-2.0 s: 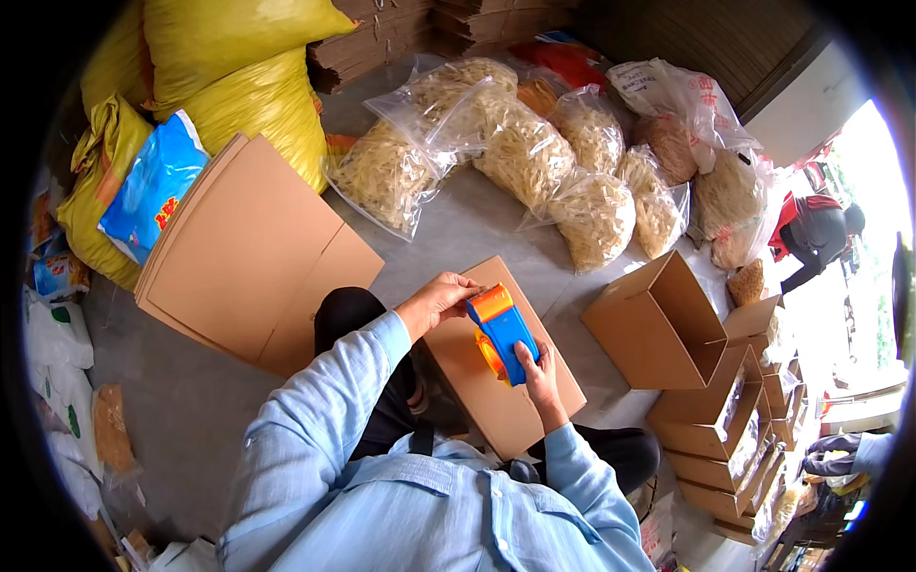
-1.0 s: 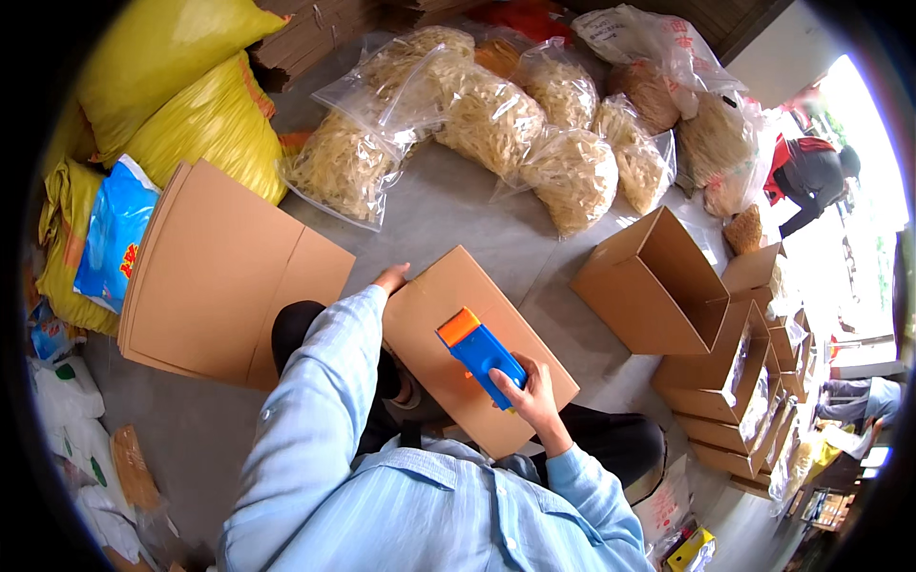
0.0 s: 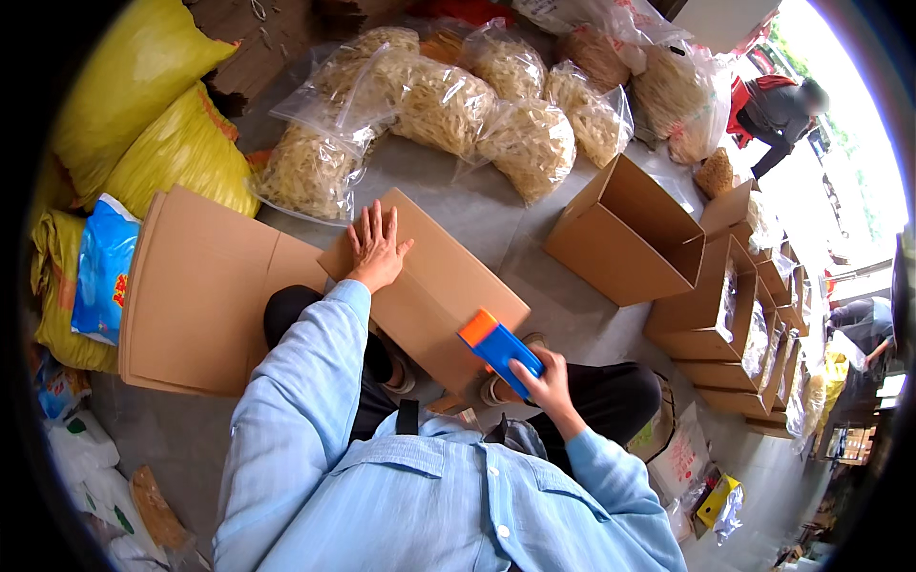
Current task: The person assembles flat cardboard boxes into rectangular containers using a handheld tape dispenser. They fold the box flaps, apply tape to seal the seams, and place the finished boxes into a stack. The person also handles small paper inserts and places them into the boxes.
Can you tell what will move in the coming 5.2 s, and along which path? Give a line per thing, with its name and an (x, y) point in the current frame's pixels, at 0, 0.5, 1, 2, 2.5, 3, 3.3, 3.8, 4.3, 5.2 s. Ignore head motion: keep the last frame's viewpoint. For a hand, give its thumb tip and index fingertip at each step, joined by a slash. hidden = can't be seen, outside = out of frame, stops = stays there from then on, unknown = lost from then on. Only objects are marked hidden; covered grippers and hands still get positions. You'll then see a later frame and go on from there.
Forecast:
blue and orange tape dispenser: (499, 350) (525, 357) (435, 332) (680, 316) (703, 313) (675, 298) (657, 282) (666, 301) (662, 289) (443, 325)
brown cardboard box: (424, 292) (381, 247) (378, 243) (528, 251) (567, 263) (568, 253) stops
brown cardboard box: (226, 293) (226, 293) (226, 293) (226, 293) (226, 293) (226, 293) (220, 298) (220, 295) (247, 198) (386, 270)
left hand: (408, 242)/(392, 207) (403, 246)/(380, 208) (400, 239)/(380, 202) (397, 186)/(406, 169) (506, 251)/(505, 246) (244, 230)/(228, 211) (156, 328)/(130, 321) (155, 307)/(146, 304) (115, 226)/(111, 205) (331, 233)/(349, 225)
right hand: (512, 364)/(523, 363) (532, 361)/(539, 358) (424, 332)/(446, 333) (658, 330)/(652, 331) (695, 317)/(695, 318) (667, 308)/(669, 307) (654, 292)/(653, 287) (666, 302)/(659, 302) (654, 298)/(654, 297) (439, 346)/(457, 334)

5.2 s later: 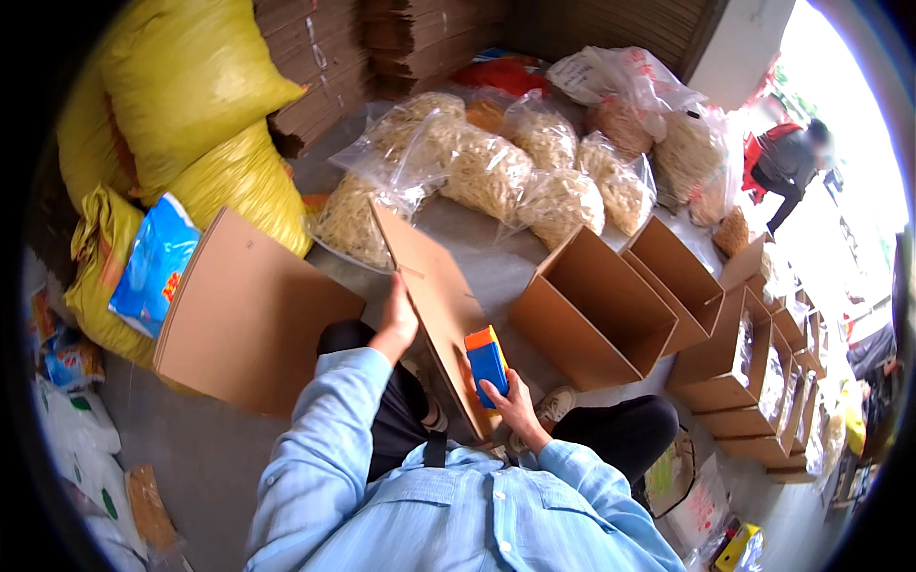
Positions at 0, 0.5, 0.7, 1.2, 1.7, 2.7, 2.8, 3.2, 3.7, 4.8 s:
blue and orange tape dispenser: (487, 365) (513, 350) (504, 356) (528, 355) (562, 329) (559, 355) (543, 376) (493, 343) (615, 281) (490, 326)
brown cardboard box: (437, 315) (469, 324) (472, 326) (477, 342) (474, 323) (507, 341) (512, 350) (501, 360) (513, 345) (505, 363)
left hand: (393, 273)/(407, 271) (484, 324)/(453, 294) (459, 272)/(437, 263) (432, 237)/(426, 233) (422, 275)/(406, 253) (418, 294)/(428, 260) (429, 324)/(448, 290) (399, 374)/(415, 340) (464, 339)/(468, 284) (462, 308)/(456, 296)
right hand: (482, 382)/(498, 375) (502, 377)/(525, 356) (489, 391)/(516, 367) (512, 381)/(535, 363) (541, 356)/(576, 339) (538, 389)/(567, 366) (526, 406)/(553, 387) (479, 365)/(501, 354) (612, 287)/(610, 283) (506, 322)/(502, 331)

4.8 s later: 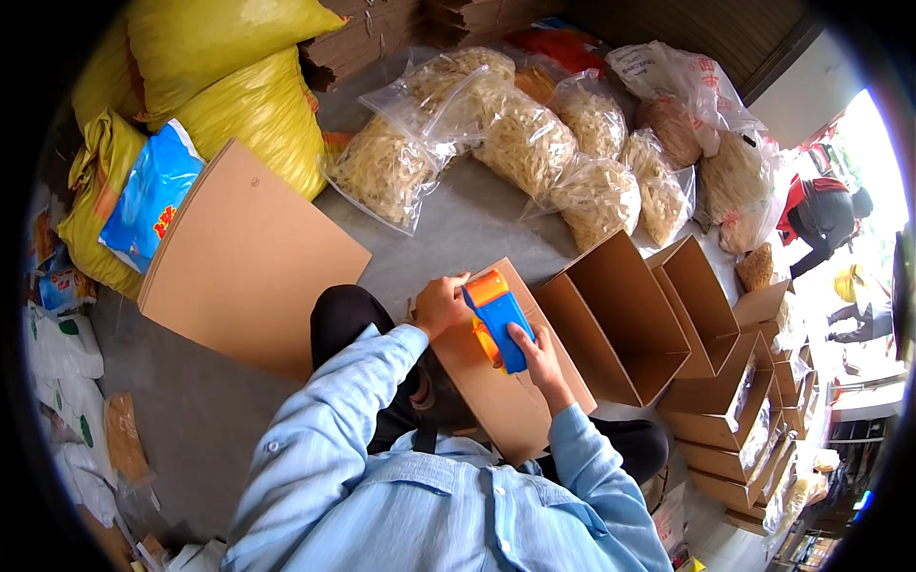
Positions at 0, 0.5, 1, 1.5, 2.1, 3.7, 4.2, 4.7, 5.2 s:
blue and orange tape dispenser: (498, 322) (504, 340) (510, 347) (516, 367) (528, 381) (489, 389) (550, 376) (685, 413) (693, 401)
brown cardboard box: (505, 360) (506, 361) (506, 361) (503, 362) (511, 360) (453, 271) (480, 317) (634, 275) (522, 288)
left hand: (469, 290)/(465, 275) (480, 281)/(480, 300) (459, 251)/(453, 253) (458, 289)/(457, 301) (474, 272)/(465, 281) (455, 238)/(449, 221) (429, 238)/(411, 223) (227, 171)/(258, 144) (448, 296)/(412, 293)
right hand: (517, 323)/(510, 327) (521, 347)/(512, 351) (522, 359)/(521, 354) (530, 380)/(528, 383) (540, 405)/(540, 390) (486, 378)/(494, 392) (549, 370)/(542, 376) (635, 447)/(667, 418) (681, 413)/(683, 408)

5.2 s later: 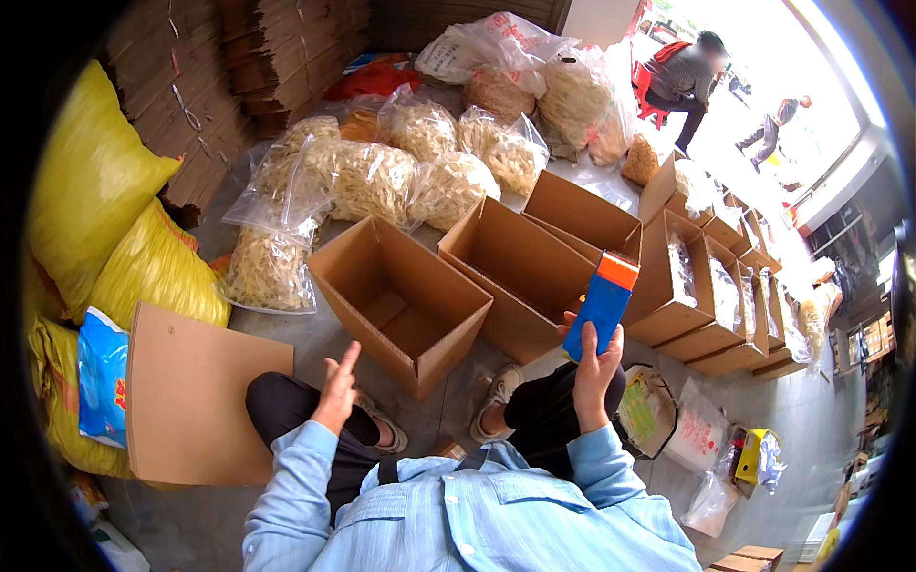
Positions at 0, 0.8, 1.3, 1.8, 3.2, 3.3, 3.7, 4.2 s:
blue and orange tape dispenser: (600, 306) (637, 297) (642, 299) (625, 293) (575, 280) (533, 286) (414, 380) (404, 374)
brown cardboard box: (399, 303) (459, 274) (536, 249) (520, 257) stops
brown cardboard box: (206, 395) (206, 395) (206, 395) (206, 395) (300, 348) (329, 350) (366, 340) (367, 332)
left hand: (348, 343)/(330, 357) (447, 323)/(441, 323) (532, 291)/(510, 278) (215, 342)/(190, 332) (162, 281)/(162, 275) (197, 267)/(197, 259) (340, 301)/(354, 302) (344, 303)/(350, 293)
right hand: (592, 323)/(596, 318) (628, 304)/(629, 304) (634, 306)/(637, 302) (620, 298)/(622, 293) (559, 308)/(570, 295) (523, 321)/(536, 305) (417, 404)/(434, 381) (394, 418)/(424, 379)

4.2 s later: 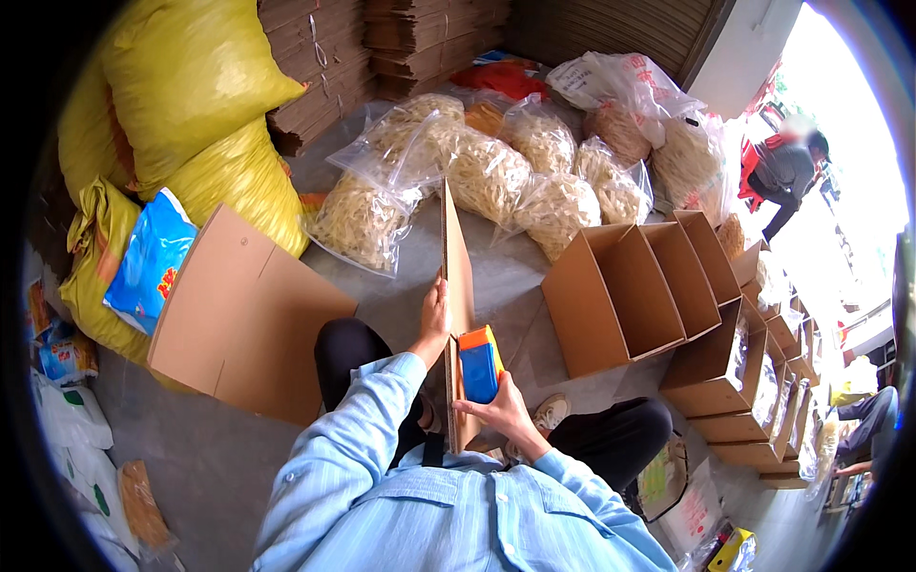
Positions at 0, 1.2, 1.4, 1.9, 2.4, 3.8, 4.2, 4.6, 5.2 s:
blue and orange tape dispenser: (479, 366) (575, 362) (615, 359) (544, 375) (523, 358) (513, 307) (506, 347) (505, 349) (511, 368)
brown cardboard box: (457, 315) (475, 332) (485, 324) (492, 356) (512, 362) (499, 372) (503, 365) stops
left hand: (441, 280)/(446, 272) (388, 264)/(395, 246) (391, 280)/(410, 255) (423, 330)/(446, 296) (432, 389)/(440, 341) (460, 309)/(455, 301) (459, 304)/(452, 293) (476, 308)/(477, 320) (425, 283)/(420, 287)
right hand: (457, 404)/(493, 376) (550, 389)/(583, 379) (583, 375)/(615, 374) (516, 405)/(548, 395) (534, 367)/(528, 362) (526, 311)/(517, 315) (520, 346)/(514, 352) (519, 349)/(514, 354) (525, 374)/(527, 374)

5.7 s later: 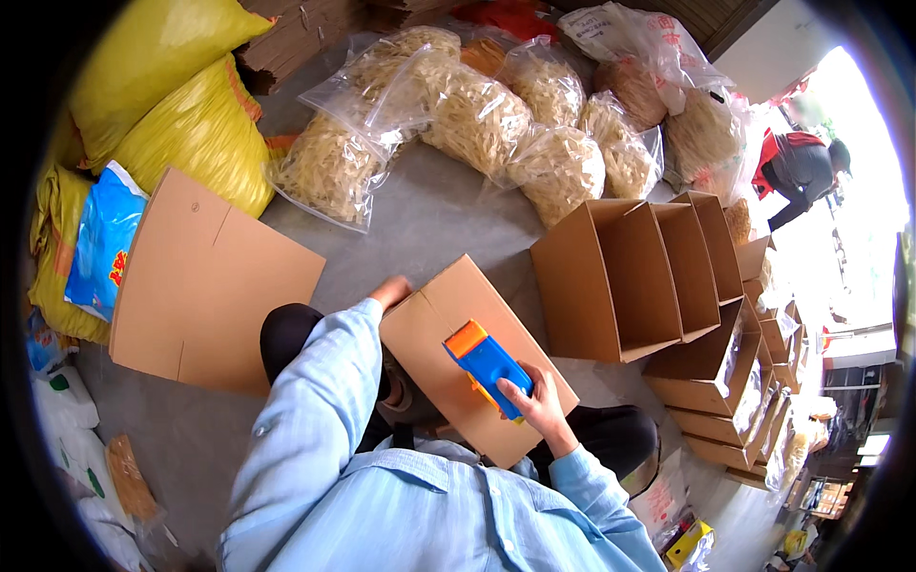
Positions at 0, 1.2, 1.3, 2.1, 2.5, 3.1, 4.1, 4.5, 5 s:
blue and orange tape dispenser: (488, 369) (481, 330) (489, 348) (482, 380) (524, 356) (673, 427) (692, 383) (689, 373) (686, 365)
brown cardboard box: (478, 360) (419, 275) (418, 275) (415, 273) (436, 293) (526, 225) (548, 267) (573, 267) (573, 267)
left hand: (421, 281)/(420, 299) (420, 253)/(407, 215) (420, 255)/(406, 216) (411, 242)/(396, 209) (391, 233)/(366, 206) (309, 197)/(325, 180) (531, 314)/(525, 306) (537, 291)/(522, 252) (153, 269)/(133, 255)
right hand: (503, 382)/(505, 376) (500, 341)/(501, 340) (506, 361)/(506, 346) (477, 367)/(478, 384) (521, 346)/(517, 349) (630, 451)/(677, 426) (681, 392)/(684, 388) (679, 381)/(681, 374) (682, 369)/(682, 362)

